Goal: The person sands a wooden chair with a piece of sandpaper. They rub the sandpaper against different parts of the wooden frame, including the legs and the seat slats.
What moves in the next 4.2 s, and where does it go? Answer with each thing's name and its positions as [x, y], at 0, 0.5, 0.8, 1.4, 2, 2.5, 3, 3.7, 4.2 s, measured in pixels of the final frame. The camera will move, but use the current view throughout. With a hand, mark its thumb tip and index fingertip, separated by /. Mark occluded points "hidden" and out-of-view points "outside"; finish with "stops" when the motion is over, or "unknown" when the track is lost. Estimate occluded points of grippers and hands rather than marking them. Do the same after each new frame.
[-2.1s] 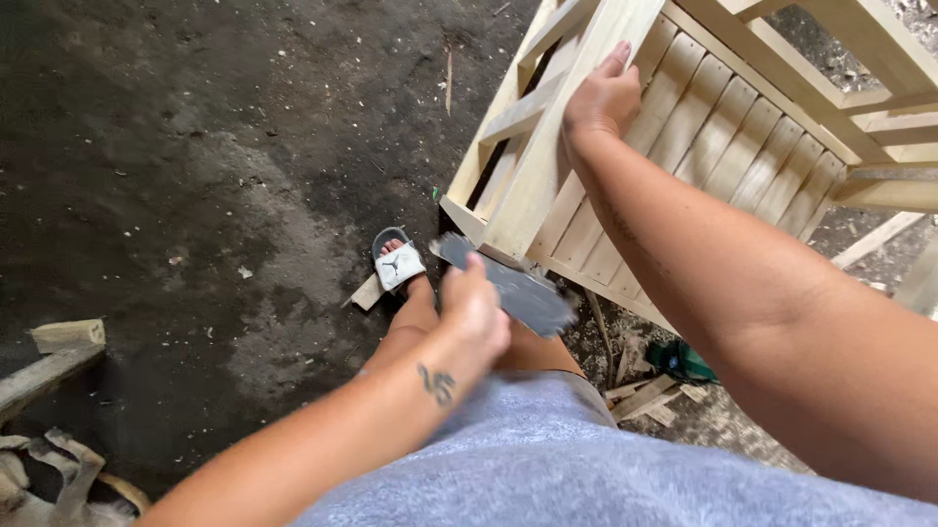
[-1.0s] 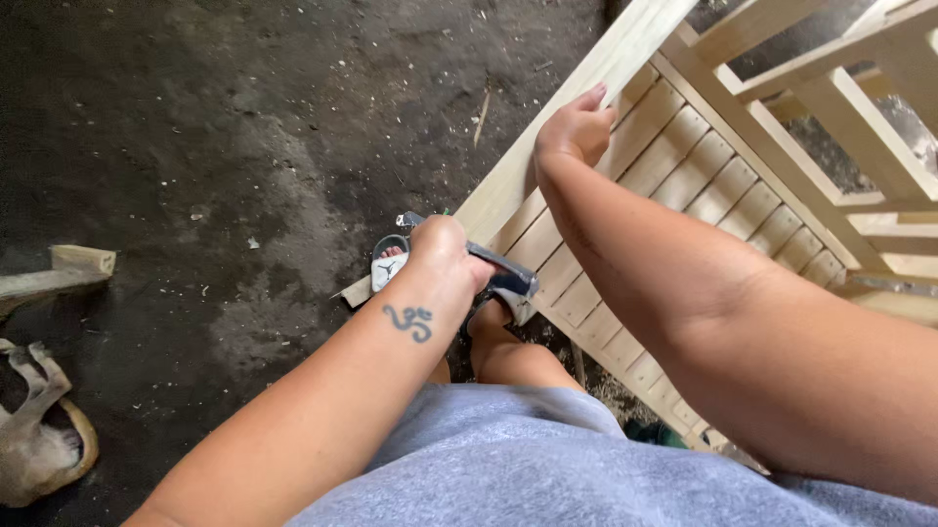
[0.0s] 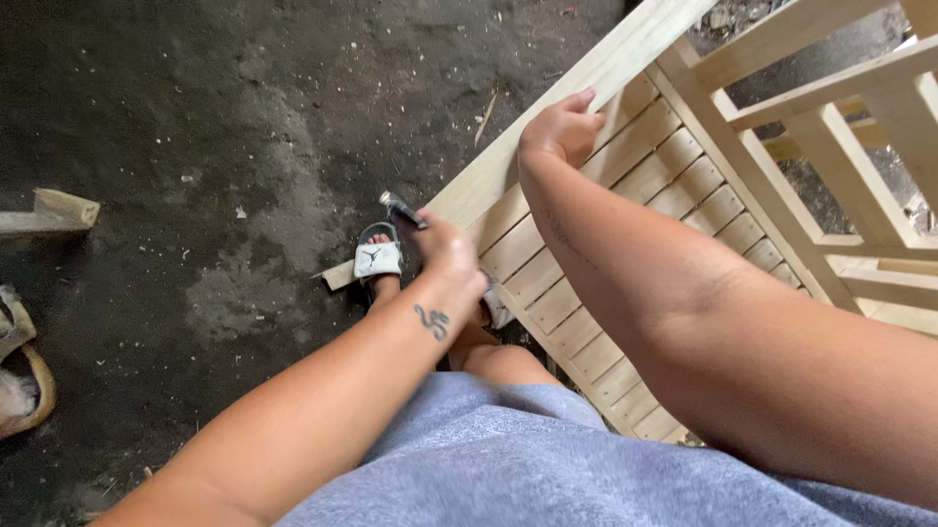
dark folded sandpaper: [432, 242] [431, 254] [429, 252] [433, 241] [429, 218] [420, 232] [397, 218] [528, 105] [569, 137]
left hand: [419, 217]/[441, 222] [411, 219]/[440, 230] [400, 218]/[432, 225] [426, 222]/[442, 229] [441, 207]/[393, 201] [437, 202]/[409, 216] [397, 205]/[400, 216] [504, 92]/[491, 89] [492, 140]/[484, 168]
right hand: [590, 91]/[578, 117] [592, 91]/[581, 119] [589, 88]/[579, 116] [590, 88]/[578, 114] [585, 87]/[573, 114] [588, 89]/[575, 117] [588, 88]/[575, 116] [574, 133]/[582, 108] [554, 167]/[543, 120]

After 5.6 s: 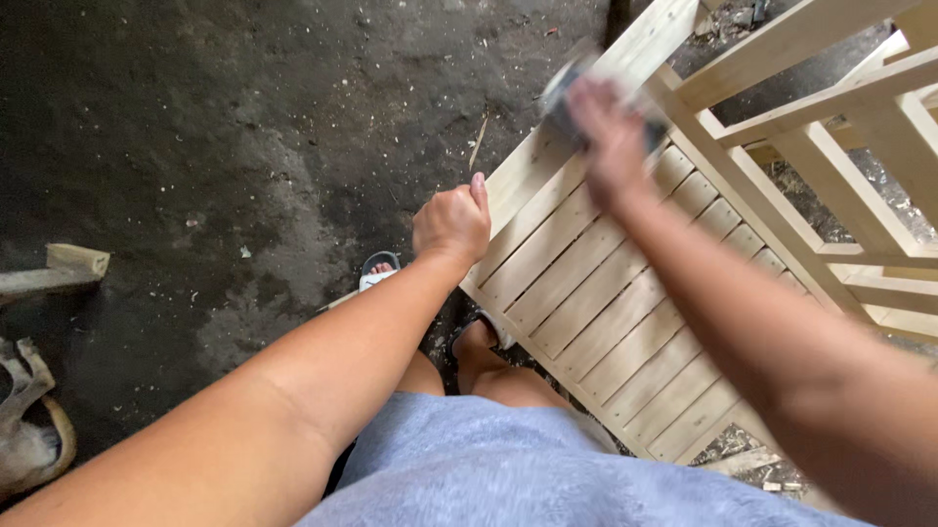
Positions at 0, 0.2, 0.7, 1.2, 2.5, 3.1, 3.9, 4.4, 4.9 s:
dark folded sandpaper: [601, 114] [664, 53] [668, 54] [672, 63] [494, 253] [487, 264] [665, 60] [605, 81] [477, 185]
left hand: [478, 175]/[475, 209] [479, 177]/[474, 211] [484, 182]/[473, 204] [514, 199]/[471, 211] [493, 184]/[474, 205] [495, 183]/[477, 201] [494, 189]/[479, 206] [396, 155]/[390, 152] [356, 110]/[351, 121]
right hand: [600, 142]/[568, 99] [645, 77]/[646, 14] [642, 91]/[637, 24] [642, 84]/[631, 25] [503, 228]/[502, 231] [499, 242]/[493, 236] [639, 72]/[684, 44] [581, 102]/[602, 21] [448, 201]/[472, 136]

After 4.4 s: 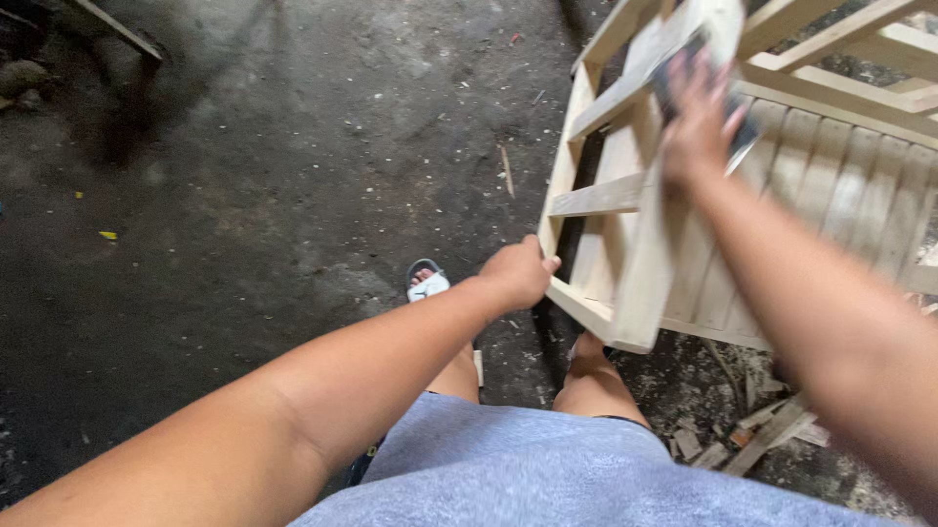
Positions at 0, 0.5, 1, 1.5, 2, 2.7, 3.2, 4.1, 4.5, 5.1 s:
dark folded sandpaper: [703, 100] [649, 248] [653, 252] [684, 120] outside outside outside outside outside outside
left hand: [558, 260]/[537, 255] [513, 245]/[500, 253] [512, 192]/[501, 207] [650, 21]/[652, 36] outside outside outside outside outside outside
right hand: [684, 125]/[675, 53] [624, 271]/[620, 211] [643, 275]/[627, 217] [724, 98]/[713, 137] [741, 3]/[738, 31] outside/[736, 11] outside/[739, 5] outside/[733, 6] outside/[730, 5] [730, 7]/[717, 26]

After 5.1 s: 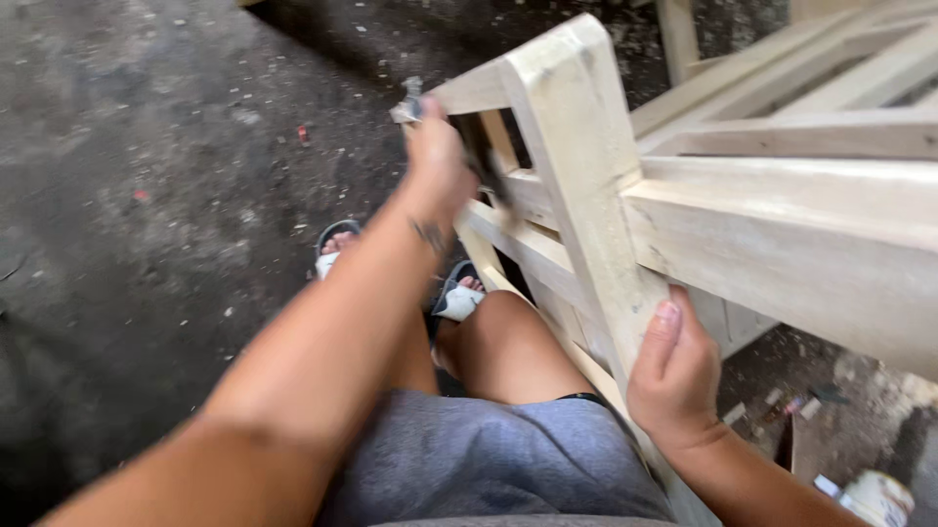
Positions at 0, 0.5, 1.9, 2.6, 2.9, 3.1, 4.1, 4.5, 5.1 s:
dark folded sandpaper: [425, 120] [408, 102] [412, 122] [470, 82] [502, 112] [531, 121] hidden outside [850, 370]
left hand: [427, 101]/[444, 119] [410, 84]/[432, 105] [396, 86]/[418, 102] [489, 88]/[528, 133] [522, 130]/[532, 154] [571, 129]/[521, 83] unknown
right hand: [665, 308]/[644, 290] [665, 303]/[662, 256] [681, 309]/[669, 289] [668, 306]/[658, 299] [677, 322]/[665, 311] [677, 322]/[663, 314] [672, 336]/[656, 329] [667, 347]/[652, 338] [667, 343]/[654, 335]

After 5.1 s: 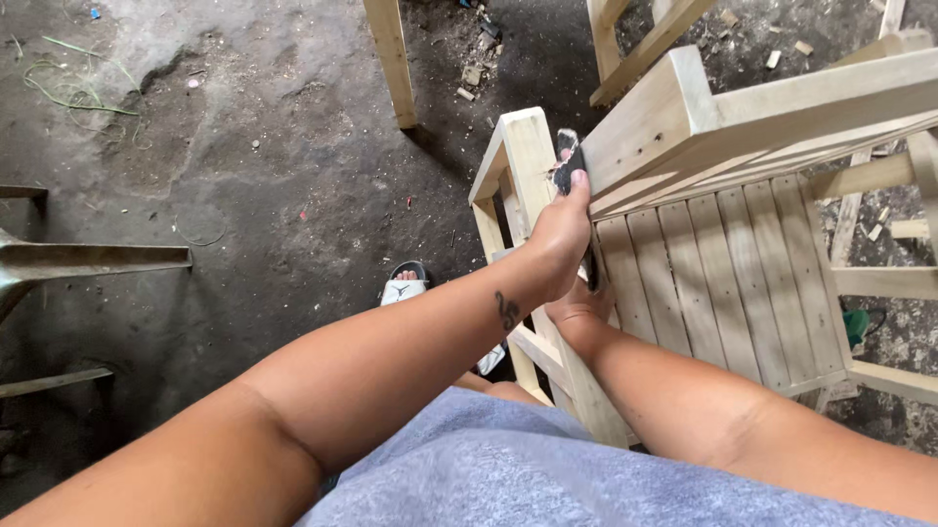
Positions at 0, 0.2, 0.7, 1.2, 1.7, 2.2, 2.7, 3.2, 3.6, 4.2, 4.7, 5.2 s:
dark folded sandpaper: [575, 183] [626, 137] [610, 151] [603, 139] [598, 127] [583, 131] [617, 107] [606, 123] [629, 120] [634, 101] [578, 167] [568, 173]
left hand: [586, 160]/[598, 196] [628, 170]/[618, 154] [619, 170]/[608, 172] [629, 174]/[602, 107] [608, 130]/[621, 86] [606, 114]/[620, 87] [627, 106]/[638, 70] [610, 130]/[619, 90] [626, 200]/[633, 112] [641, 156]/[631, 102] [596, 165]/[589, 158] [579, 148]/[587, 183]
right hand: [559, 249]/[563, 261] [556, 250]/[561, 261] [554, 249]/[560, 260] [552, 253]/[559, 264] [571, 246]/[569, 251] [569, 243]/[571, 248] [558, 247]/[566, 260] [558, 246]/[566, 257] [539, 254]/[547, 263] [540, 261]/[548, 266] [540, 261]/[547, 265] [547, 255]/[555, 258]

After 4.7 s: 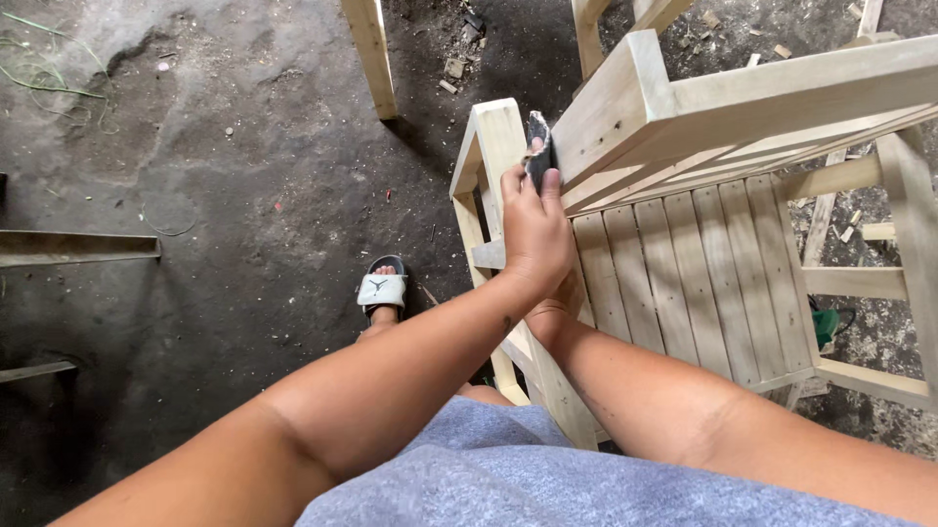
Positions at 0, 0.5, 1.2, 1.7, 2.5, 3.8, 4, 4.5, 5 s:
dark folded sandpaper: [541, 158] [533, 164] [552, 140] [534, 151] [574, 131] [605, 286] [558, 209] [532, 204] [536, 206]
left hand: [557, 156]/[553, 149] [543, 139]/[552, 176] [560, 134]/[571, 167] [543, 149]/[552, 190] [586, 134]/[573, 158] [567, 27]/[610, 127] outside/[639, 74] [797, 88]/[736, 89] [794, 105]/[756, 75]
right hand: [509, 256]/[518, 260] [517, 250]/[526, 253] [527, 252]/[536, 253] [526, 251]/[537, 249] [526, 248]/[539, 242] [639, 268]/[615, 270] [560, 200]/[539, 211] [537, 192]/[523, 198] [553, 185]/[558, 179]

